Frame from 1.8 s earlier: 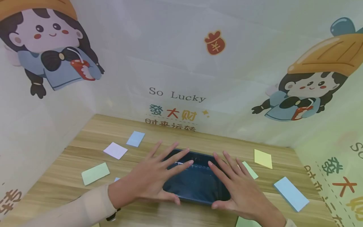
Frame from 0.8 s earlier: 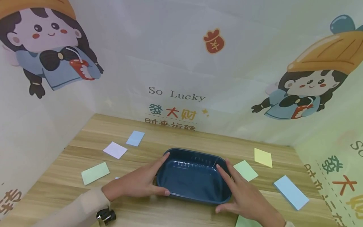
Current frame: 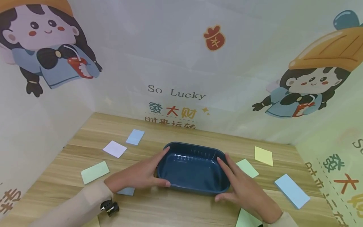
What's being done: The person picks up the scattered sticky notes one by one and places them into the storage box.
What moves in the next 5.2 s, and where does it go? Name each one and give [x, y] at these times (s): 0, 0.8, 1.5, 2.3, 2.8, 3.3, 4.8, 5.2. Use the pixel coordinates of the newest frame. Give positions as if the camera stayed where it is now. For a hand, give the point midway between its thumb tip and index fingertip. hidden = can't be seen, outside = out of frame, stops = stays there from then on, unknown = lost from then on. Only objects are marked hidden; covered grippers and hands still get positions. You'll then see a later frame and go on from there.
dark blue storage box: [193, 168] [193, 163] [194, 167] [194, 175] [193, 180] [193, 186] [192, 190] [192, 190]
left hand: [167, 159] [168, 155] [168, 159] [166, 166] [164, 170] [163, 176] [160, 180] [159, 180]

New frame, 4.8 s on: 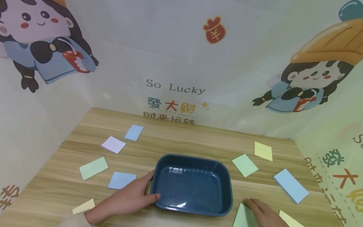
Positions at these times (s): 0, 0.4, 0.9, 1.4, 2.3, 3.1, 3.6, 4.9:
green square sticky note pad: [246, 218] [246, 217] [241, 215] [242, 203] [226, 173] [195, 173] [190, 181] [192, 184]
right hand: [233, 208] [235, 211] [230, 210] [234, 197] [221, 168] [191, 168] [186, 177] [217, 160]

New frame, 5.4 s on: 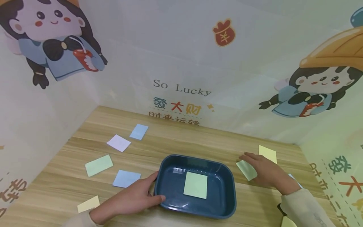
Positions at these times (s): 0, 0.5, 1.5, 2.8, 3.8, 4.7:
green square sticky note pad: [247, 170] [247, 168] [247, 171] [218, 166] [193, 183] [195, 186]
right hand: [236, 166] [238, 166] [235, 169] [208, 166] [186, 185] [188, 175]

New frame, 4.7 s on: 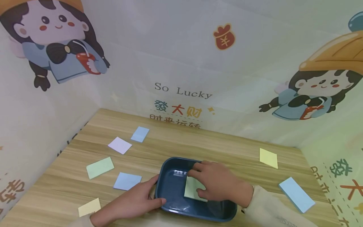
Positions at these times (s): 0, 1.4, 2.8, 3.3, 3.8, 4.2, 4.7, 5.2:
yellow square sticky note pad: [269, 158] [266, 157] [260, 165] [257, 168] [247, 168] [239, 167] [221, 170] [206, 173]
right hand: [189, 177] [254, 154] [246, 160] [242, 165] [233, 166] [224, 165] [207, 169] [195, 171]

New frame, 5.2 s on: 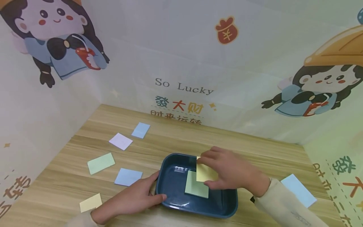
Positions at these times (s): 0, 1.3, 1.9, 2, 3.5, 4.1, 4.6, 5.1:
yellow square sticky note pad: [207, 170] [195, 184] stops
long yellow sticky note pad: hidden hidden hidden hidden hidden hidden [270, 212] [260, 203]
right hand: [195, 168] [185, 179] [188, 178] [194, 175] unknown

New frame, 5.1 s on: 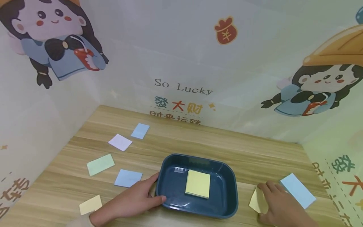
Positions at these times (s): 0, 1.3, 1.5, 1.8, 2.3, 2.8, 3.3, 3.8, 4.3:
long yellow sticky note pad: [260, 203] [259, 192] [255, 186] [243, 178] [224, 176] [205, 178] [188, 183] [181, 187] [176, 182]
right hand: [248, 195] [240, 178] [237, 173] [228, 170] [210, 169] [194, 174] [179, 177] [170, 181] [167, 185]

